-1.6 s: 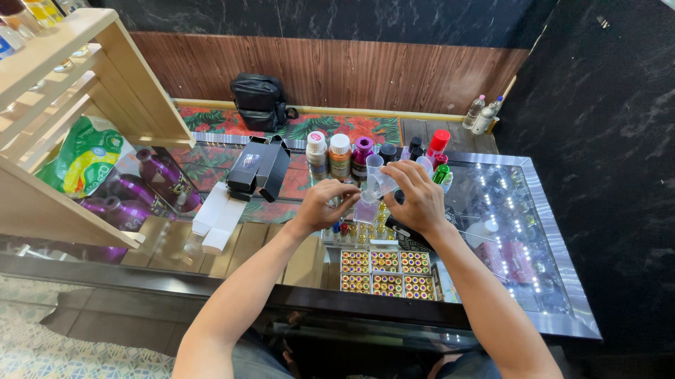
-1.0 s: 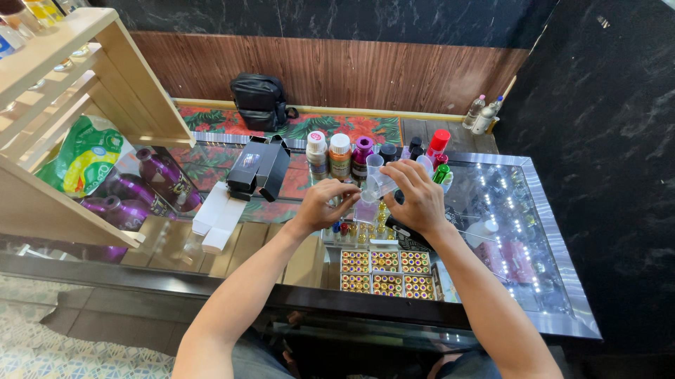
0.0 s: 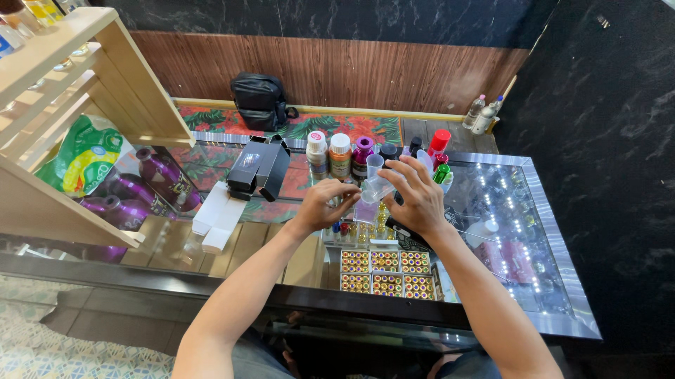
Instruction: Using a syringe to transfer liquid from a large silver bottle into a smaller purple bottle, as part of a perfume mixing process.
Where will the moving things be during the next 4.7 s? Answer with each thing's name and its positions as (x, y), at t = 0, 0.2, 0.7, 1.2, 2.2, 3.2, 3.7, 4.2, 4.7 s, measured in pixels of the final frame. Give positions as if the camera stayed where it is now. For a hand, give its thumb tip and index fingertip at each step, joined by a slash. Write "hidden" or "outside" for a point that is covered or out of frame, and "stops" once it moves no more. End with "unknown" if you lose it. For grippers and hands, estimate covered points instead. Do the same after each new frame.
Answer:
large clear plastic measuring cylinder: (386, 183) (386, 183) (399, 171) (390, 175) (362, 182) (363, 182) (362, 182) (358, 180) (349, 175)
small clear funnel: (369, 198) (369, 198) (369, 198) (369, 198) (369, 198) (371, 194) (373, 176) hidden hidden
left hand: (361, 194)/(362, 192) (361, 194)/(362, 192) (360, 194)/(361, 191) (354, 187)/(355, 181) (356, 203)/(357, 191) (357, 207)/(356, 194) (356, 207)/(355, 195) (351, 205)/(350, 193) (344, 196)/(336, 196)
right hand: (390, 188)/(378, 172) (390, 188)/(378, 172) (388, 176)/(406, 156) (383, 185)/(397, 160) (380, 188)/(373, 173) (377, 198)/(374, 196) (383, 180)/(377, 174) (396, 188)/(390, 184) (379, 202)/(383, 200)

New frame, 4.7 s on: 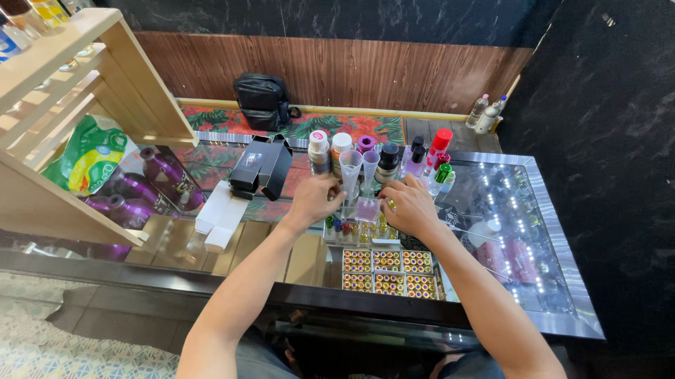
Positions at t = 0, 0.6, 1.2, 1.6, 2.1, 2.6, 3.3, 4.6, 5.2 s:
black spray pump with tube: hidden hidden hidden (380, 205) (398, 172) (388, 180) (365, 200) (367, 199) hidden
left hand: (346, 195)/(338, 195) (367, 223)/(358, 203) (365, 222)/(354, 208) (362, 221)/(352, 209) (364, 222)/(347, 213) (364, 222)/(347, 212) (366, 222)/(347, 213) (369, 221)/(349, 211) (368, 225)/(354, 211)
right hand: (380, 201)/(384, 199) (385, 203)/(385, 202) (383, 208)/(380, 200) (383, 214)/(381, 201) (396, 175)/(391, 165) (388, 181)/(383, 179) (369, 203)/(358, 195) (362, 205)/(362, 196) (368, 197)/(385, 210)

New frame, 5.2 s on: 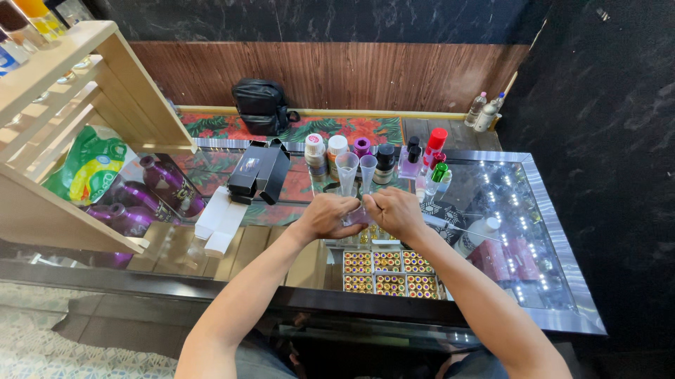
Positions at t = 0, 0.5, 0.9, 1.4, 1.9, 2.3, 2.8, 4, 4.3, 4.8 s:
square pale purple perfume bottle: (356, 216) (358, 213) (358, 211) (354, 206) (354, 205) (354, 204) (360, 205) (400, 188) stops
black perfume cap: hidden hidden hidden hidden (394, 186) (378, 192) (386, 197) (404, 176) stops
left hand: (366, 226)/(351, 213) (365, 220)/(364, 202) (370, 219)/(367, 198) (362, 214)/(357, 195) (363, 213)/(357, 195) (361, 213)/(358, 193) (363, 216)/(361, 196) (363, 211)/(360, 202) (363, 210)/(359, 207) (361, 209)/(357, 208)
right hand: (365, 199)/(382, 211) (367, 192)/(383, 210) (371, 190)/(388, 209) (388, 183)/(402, 198) (389, 176)/(388, 177) (373, 191)/(373, 184) (372, 193)/(382, 194) (389, 190)/(406, 170) (390, 191)/(407, 171) (380, 201)/(389, 206)

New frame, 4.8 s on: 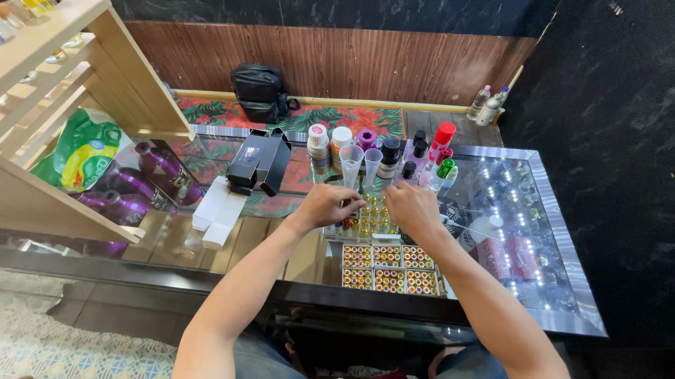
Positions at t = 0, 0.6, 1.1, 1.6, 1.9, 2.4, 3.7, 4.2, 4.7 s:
large clear plastic measuring cylinder: (351, 166) (351, 166) (351, 171) (350, 171) (350, 172) (350, 171) (323, 177) (310, 178) (316, 154)
square pale purple perfume bottle: (405, 180) (413, 170) stops
black perfume cap: (408, 169) (417, 159) stops
silver bottle with white and pink cap: (319, 149) (319, 149) (319, 149) (319, 149) (319, 149) (319, 149) (319, 149) (317, 151) (366, 193)
left hand: (364, 203)/(360, 202) (358, 203)/(350, 204) (351, 193)/(336, 185) (351, 194)/(343, 180) (350, 190)/(344, 181) (349, 189)/(344, 175) (326, 198)/(316, 190) (315, 195)/(300, 194) (313, 178)/(309, 179)
right hand: (384, 196)/(392, 201) (391, 185)/(398, 179) (391, 180)/(398, 178) (377, 188)/(384, 179) (377, 188)/(382, 175) (362, 202)/(363, 181) (350, 183)/(342, 163) (317, 153)/(319, 141) (359, 186)/(365, 175)

